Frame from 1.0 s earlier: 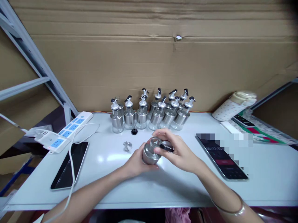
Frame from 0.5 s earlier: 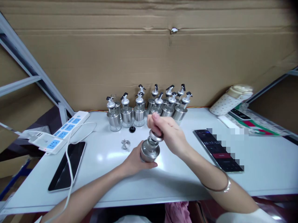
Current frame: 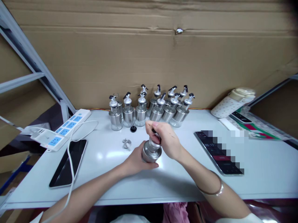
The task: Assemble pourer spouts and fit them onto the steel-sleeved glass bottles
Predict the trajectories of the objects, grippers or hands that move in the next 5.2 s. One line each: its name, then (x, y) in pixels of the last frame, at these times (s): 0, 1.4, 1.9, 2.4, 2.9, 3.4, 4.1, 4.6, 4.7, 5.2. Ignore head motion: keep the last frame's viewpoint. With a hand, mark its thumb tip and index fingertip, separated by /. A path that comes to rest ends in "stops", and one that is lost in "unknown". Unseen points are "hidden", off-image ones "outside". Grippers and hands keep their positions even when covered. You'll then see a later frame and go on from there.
steel-sleeved glass bottle: (151, 153) (131, 109) (131, 107) (133, 105) stops
silver pourer spout with black lever: (155, 136) (131, 92) stops
bare silver spout body: (127, 144) (127, 144) (127, 144) (127, 143) (149, 141) (150, 146) (151, 146) (151, 144) stops
small black spout cap: hidden hidden hidden (173, 147) (173, 147) (173, 147) (173, 147) (173, 147) (173, 147) (159, 136)
left hand: (158, 166)/(153, 150) (153, 159)/(154, 147) (152, 159)/(156, 150) (150, 159)/(156, 158) (149, 147)/(141, 142) (146, 146)/(145, 148) (150, 155)/(150, 146) (151, 152)/(152, 146) stops
right hand: (151, 122)/(158, 140) (119, 98)/(126, 99) (124, 106)/(127, 99) (130, 143)/(128, 143) (151, 146)/(153, 142) (153, 139)/(151, 141) (151, 141)/(153, 143) (174, 147)/(172, 144) (175, 150)/(173, 148) (159, 136)/(155, 136)

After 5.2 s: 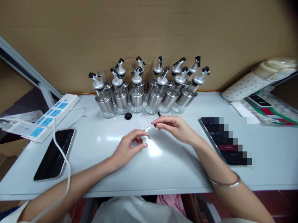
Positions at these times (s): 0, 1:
right hand: (155, 126)/(152, 125) (153, 127)/(145, 133)

